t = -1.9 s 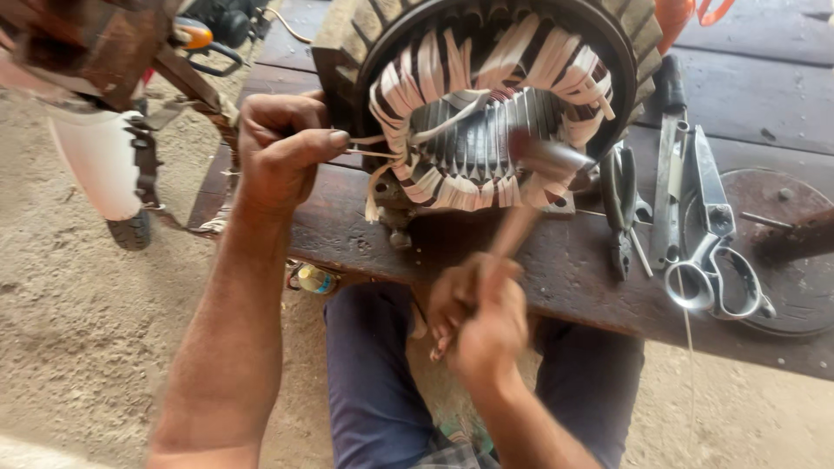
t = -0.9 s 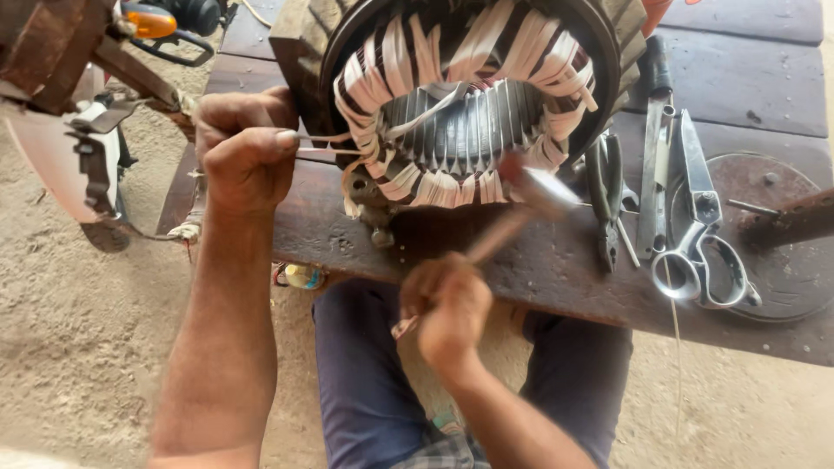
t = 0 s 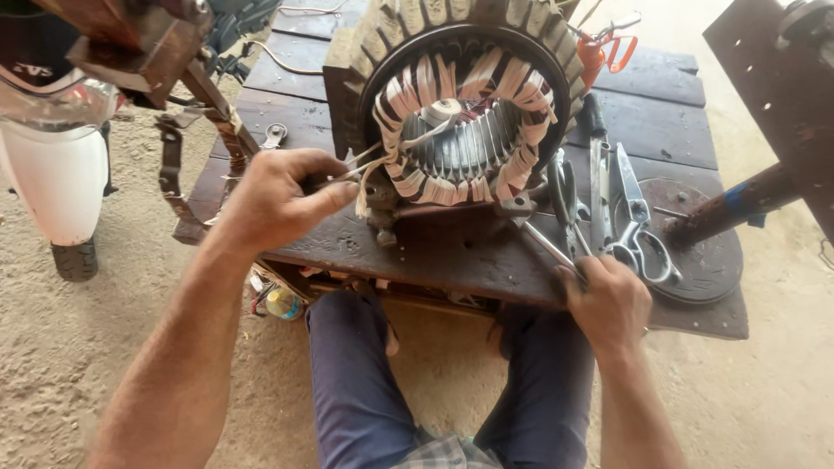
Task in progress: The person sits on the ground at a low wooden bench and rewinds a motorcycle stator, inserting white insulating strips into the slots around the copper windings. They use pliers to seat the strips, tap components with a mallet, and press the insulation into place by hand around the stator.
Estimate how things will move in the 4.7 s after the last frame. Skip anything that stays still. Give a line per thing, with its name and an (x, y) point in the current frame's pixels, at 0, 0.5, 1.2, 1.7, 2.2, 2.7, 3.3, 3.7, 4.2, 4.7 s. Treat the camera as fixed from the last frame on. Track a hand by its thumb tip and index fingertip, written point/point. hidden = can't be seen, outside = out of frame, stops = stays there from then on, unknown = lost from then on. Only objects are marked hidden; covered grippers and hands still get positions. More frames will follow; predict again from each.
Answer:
small metal-handled mallet: (554, 251) (572, 279) (572, 279) (572, 279) (572, 279) (572, 279) (572, 279) (572, 279) (570, 277) (555, 253)
white binding tape strip: (365, 159) (354, 148) (362, 150) (383, 152) (366, 146) (365, 147) (378, 144) (393, 148) (374, 110) (369, 87)
left hand: (349, 185)/(345, 181) (371, 201)/(369, 193) (363, 182)/(358, 173) (372, 161)/(366, 169) (381, 158)/(337, 164) (371, 170)/(340, 168) (397, 152)/(370, 139) (390, 144)/(361, 129) (367, 116)/(381, 125) (360, 76)/(373, 89)
right hand: (559, 268)/(578, 265) (409, 163)/(405, 143) (397, 150)/(401, 147) (403, 158)/(406, 132) (419, 140)/(415, 129) (401, 146)/(399, 138) (416, 147)/(410, 135) (416, 184)/(423, 158) (534, 225)/(554, 212) (558, 273)/(574, 255)

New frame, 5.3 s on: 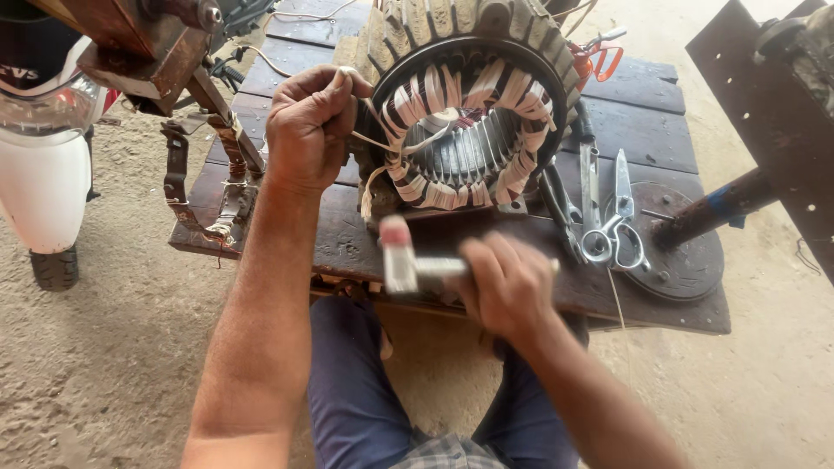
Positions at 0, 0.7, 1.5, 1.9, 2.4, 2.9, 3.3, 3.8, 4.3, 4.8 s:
small metal-handled mallet: (456, 267) (419, 265) (501, 246) (556, 241) (550, 231) stops
white binding tape strip: (362, 91) (359, 97) (353, 132) (362, 123) (384, 131) (357, 118) (343, 145) (360, 144) (355, 137) (357, 149)
left hand: (340, 73)/(359, 87) (331, 75)/(352, 91) (322, 138)/(347, 149) (356, 127)/(378, 137) (376, 128)/(394, 144) (340, 119)/(357, 132) (364, 168)/(339, 137) (396, 161)/(364, 156) (385, 158)/(363, 148) (385, 154)/(368, 147)
right hand: (443, 261)/(468, 240) (467, 208)/(431, 237) (484, 255)/(498, 270) (475, 237)/(483, 216) (391, 163)/(401, 154) (383, 165)/(399, 159) (397, 154)/(396, 146) (403, 151)/(402, 137) (407, 150)/(404, 139) (408, 157)/(402, 145)

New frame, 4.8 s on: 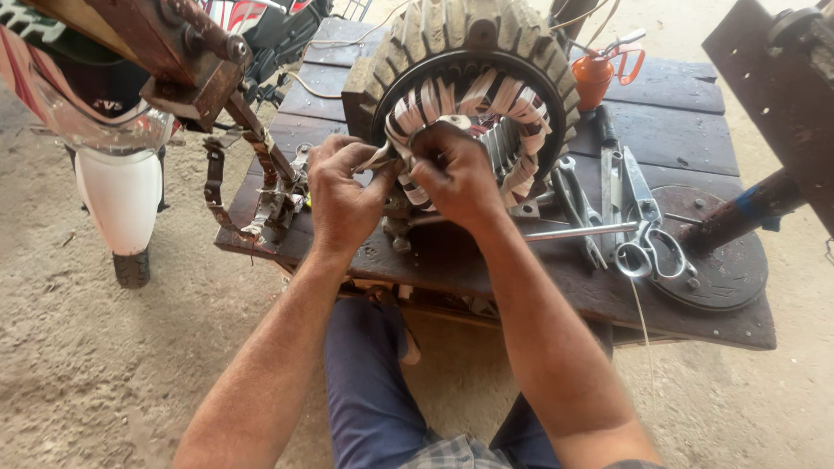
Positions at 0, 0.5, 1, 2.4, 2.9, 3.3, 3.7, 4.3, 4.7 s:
small metal-handled mallet: (563, 233) (563, 233) (563, 233) (554, 238) (507, 270) (464, 215) (477, 230) (437, 232) (471, 217)
white binding tape strip: (374, 158) (374, 152) (393, 160) (399, 107) (400, 102) (397, 99) (455, 125) hidden hidden
left hand: (398, 162)/(384, 156) (396, 154)/(387, 152) (383, 151)/(390, 146) (386, 113)/(393, 118) (380, 102)/(389, 106) (370, 99)/(381, 104) (432, 124)/(437, 128) (484, 160)/(473, 159) (480, 159)/(470, 159)
right hand: (422, 164)/(416, 154) (428, 163)/(422, 152) (425, 184)/(414, 160) (570, 251)/(580, 230) (520, 269)/(535, 260) (467, 202)/(495, 199) (483, 244)/(455, 265) (451, 231)/(423, 252) (451, 229)/(424, 250)

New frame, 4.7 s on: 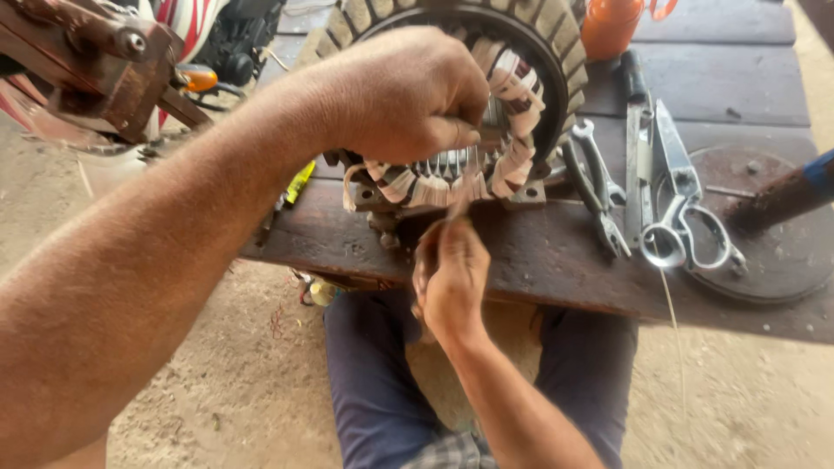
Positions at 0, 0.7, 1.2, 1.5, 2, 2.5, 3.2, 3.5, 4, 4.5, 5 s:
small metal-handled mallet: (459, 206) (399, 211) (397, 223) (514, 284) (560, 278) stops
white binding tape strip: hidden (333, 122) (334, 116) (328, 129) (359, 166) (368, 170) (361, 153) (352, 135) (353, 114) (369, 118) (398, 121)
left hand: (461, 138)/(450, 139) (297, 108)/(307, 118) (304, 108)/(312, 120) (295, 125)/(307, 140) (333, 176)/(347, 191) (341, 172)/(355, 184) (341, 160)/(358, 176) (333, 151)/(353, 160) (323, 134)/(340, 141) (351, 153)/(311, 88) (364, 153)/(323, 104)
right hand: (438, 220)/(409, 246) (430, 222)/(401, 251) (416, 234)/(394, 267) (509, 289)/(527, 297) (461, 207)/(462, 188) (393, 130)/(389, 120) (387, 140)/(391, 127) (405, 124)/(406, 116) (418, 130)/(409, 123) (407, 162)/(408, 162) (432, 141)/(433, 150)

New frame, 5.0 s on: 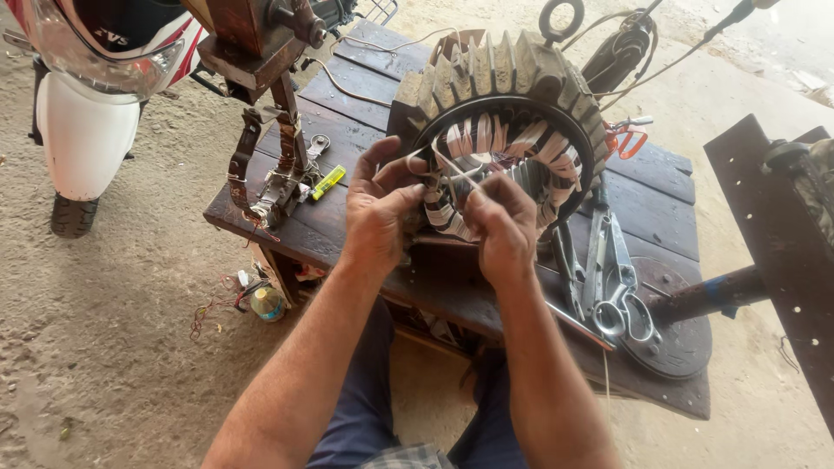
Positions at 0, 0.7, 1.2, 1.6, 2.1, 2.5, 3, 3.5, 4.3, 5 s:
small metal-handled mallet: (566, 320) (566, 320) (566, 320) (566, 320) (566, 320) (566, 320) (566, 320) (566, 320) (531, 344) (433, 244)
white binding tape strip: (456, 172) (466, 158) (462, 160) (451, 169) (435, 173) (448, 174) (438, 174) (474, 186) (477, 144) (465, 144)
left hand: (419, 187)/(395, 137) (433, 185)/(410, 149) (427, 181)/(405, 150) (426, 174)/(396, 147) (424, 162)/(415, 152) (437, 168)/(429, 168) (434, 167)/(428, 169) (454, 193)/(461, 186) (458, 137)/(476, 135) (444, 133)/(460, 136)
right hand: (480, 195)/(477, 202) (510, 175)/(496, 179) (506, 179)/(490, 186) (481, 196)/(471, 205) (440, 215)/(429, 226) (476, 218)/(458, 221) (457, 215)/(446, 232) (509, 239)/(525, 214) (538, 361)/(535, 367) (430, 267)/(395, 293)

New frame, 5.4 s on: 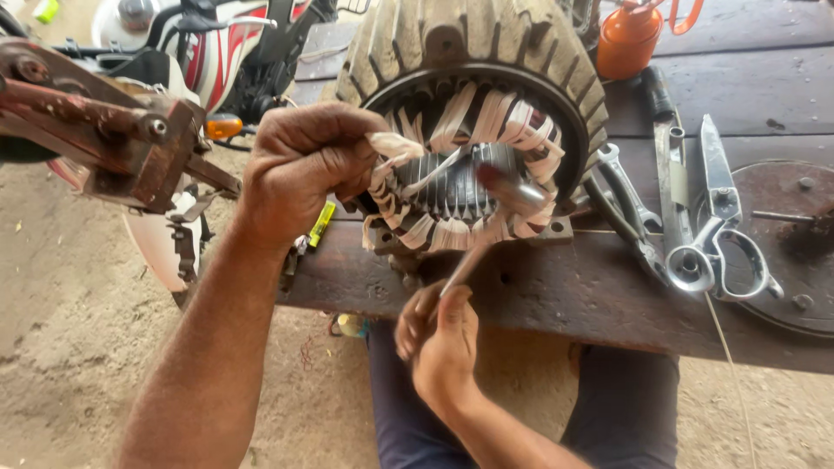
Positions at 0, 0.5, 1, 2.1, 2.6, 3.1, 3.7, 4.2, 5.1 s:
small metal-handled mallet: (469, 263) (441, 244) (724, 298) (648, 275) stops
white binding tape strip: (394, 145) (397, 137) (356, 217) (354, 206) (349, 208) (351, 208) (356, 192) (409, 148) (402, 177)
left hand: (359, 140)/(379, 133) (368, 134)/(387, 126) (367, 272)/(381, 263) (371, 251)/(378, 235) (360, 255)/(364, 241) (351, 252)/(357, 242) (379, 245)/(361, 205) (416, 247)/(363, 171) (393, 170)/(352, 150)
right hand: (447, 283)/(409, 312) (452, 282)/(436, 324) (721, 333)/(738, 330) (415, 184)/(416, 169) (407, 166)/(414, 160) (443, 171)/(433, 158) (415, 163)/(418, 181) (459, 197)/(457, 190) (471, 222)/(457, 242)

